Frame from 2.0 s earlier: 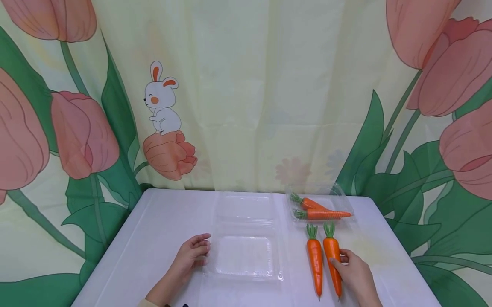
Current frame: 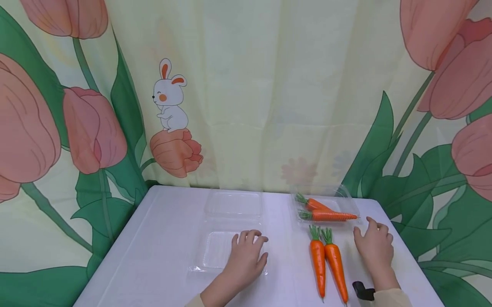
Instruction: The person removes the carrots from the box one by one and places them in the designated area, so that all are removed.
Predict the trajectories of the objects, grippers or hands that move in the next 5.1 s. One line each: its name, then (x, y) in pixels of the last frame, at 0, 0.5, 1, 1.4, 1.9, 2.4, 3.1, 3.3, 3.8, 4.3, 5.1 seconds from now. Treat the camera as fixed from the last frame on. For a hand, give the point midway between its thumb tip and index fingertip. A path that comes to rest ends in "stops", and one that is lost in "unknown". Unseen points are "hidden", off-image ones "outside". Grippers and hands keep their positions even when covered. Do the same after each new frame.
clear plastic clamshell box: (231, 234) (231, 233) (221, 234) (210, 235) (198, 233) (188, 232) (182, 231) stops
clear plastic clamshell box: (326, 207) (324, 207) (316, 206) (309, 205) (298, 205) (287, 206) (274, 206) (273, 207) (273, 207) (270, 211) (267, 229)
orange carrot with green top: (327, 216) (326, 215) (317, 213) (310, 213) (300, 212) (288, 214) (275, 214) (274, 214) (273, 214) (270, 220) (269, 241)
orange carrot with green top: (319, 206) (318, 206) (311, 204) (303, 204) (295, 204) (283, 205) (272, 206) (271, 206) (271, 205) (267, 210) (265, 231)
left hand: (268, 248) (271, 244) (260, 244) (248, 244) (234, 241) (221, 240) (230, 230) (242, 221) (243, 218) (240, 225) (235, 241)
right hand: (366, 227) (352, 212) (342, 213) (333, 214) (324, 212) (309, 213) (300, 214) (303, 213) (307, 219) (306, 224) (304, 242)

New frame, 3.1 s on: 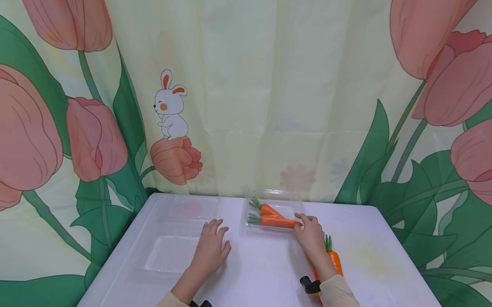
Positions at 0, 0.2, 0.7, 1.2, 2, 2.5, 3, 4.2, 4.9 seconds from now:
clear plastic clamshell box: (274, 212) (272, 213) (272, 213) (269, 218) (267, 236) (265, 239) (266, 241) (267, 241) (268, 251)
orange carrot with green top: (274, 221) (273, 221) (272, 221) (270, 226) (268, 248) (268, 252) (268, 255) (268, 255) (269, 266)
orange carrot with green top: (271, 212) (270, 212) (270, 212) (267, 217) (264, 238) (262, 241) (263, 243) (264, 241) (265, 252)
left hand: (229, 236) (241, 227) (243, 225) (239, 231) (234, 249) (234, 256) (236, 259) (228, 250) (233, 242)
right hand: (300, 220) (303, 220) (307, 225) (305, 231) (304, 249) (305, 257) (305, 261) (307, 263) (308, 276)

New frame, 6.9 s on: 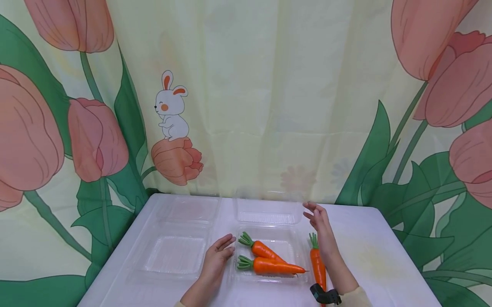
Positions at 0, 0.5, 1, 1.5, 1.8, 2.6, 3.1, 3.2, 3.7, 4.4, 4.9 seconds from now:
right hand: (313, 207) (308, 201) (305, 205) (301, 213) (300, 216) (296, 218) (281, 235) (279, 240) (271, 268) (264, 275) (265, 275)

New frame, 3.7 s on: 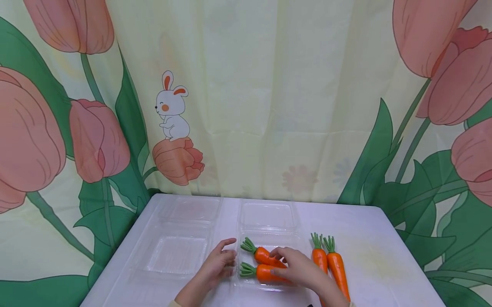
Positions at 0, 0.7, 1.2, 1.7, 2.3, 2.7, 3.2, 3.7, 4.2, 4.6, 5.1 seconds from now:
orange carrot with green top: (273, 274) (273, 274) (274, 274) (273, 274) (273, 262) (277, 253) (284, 248) (288, 246) (297, 247) (304, 250) (320, 258)
right hand: (272, 267) (265, 275) (267, 275) (266, 276) (267, 260) (271, 247) (282, 237) (289, 232) (297, 232) (305, 235) (322, 240)

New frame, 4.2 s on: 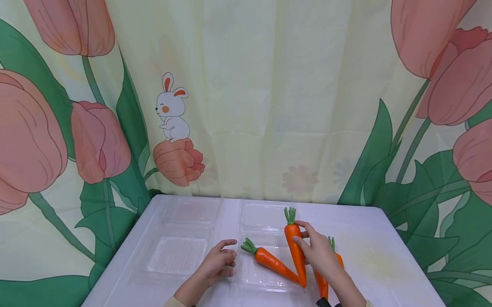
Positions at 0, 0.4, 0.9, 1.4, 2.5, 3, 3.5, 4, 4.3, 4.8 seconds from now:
orange carrot with green top: (296, 247) (303, 251) (319, 258) (332, 265) (353, 270) stops
right hand: (297, 232) (304, 235) (321, 241) (335, 250) (357, 261) (357, 263) (359, 261) (348, 256) (335, 249) (308, 242)

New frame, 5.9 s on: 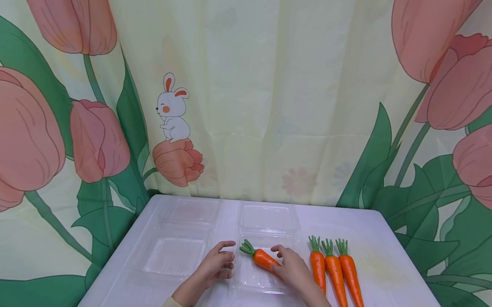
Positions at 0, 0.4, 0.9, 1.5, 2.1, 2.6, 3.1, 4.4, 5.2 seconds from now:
orange carrot with green top: (269, 263) (269, 264) (269, 264) (269, 263) (269, 259) (271, 252) (277, 245) (293, 240) (315, 253)
right hand: (273, 262) (271, 263) (272, 262) (271, 262) (269, 258) (272, 250) (278, 241) (297, 236) (319, 243)

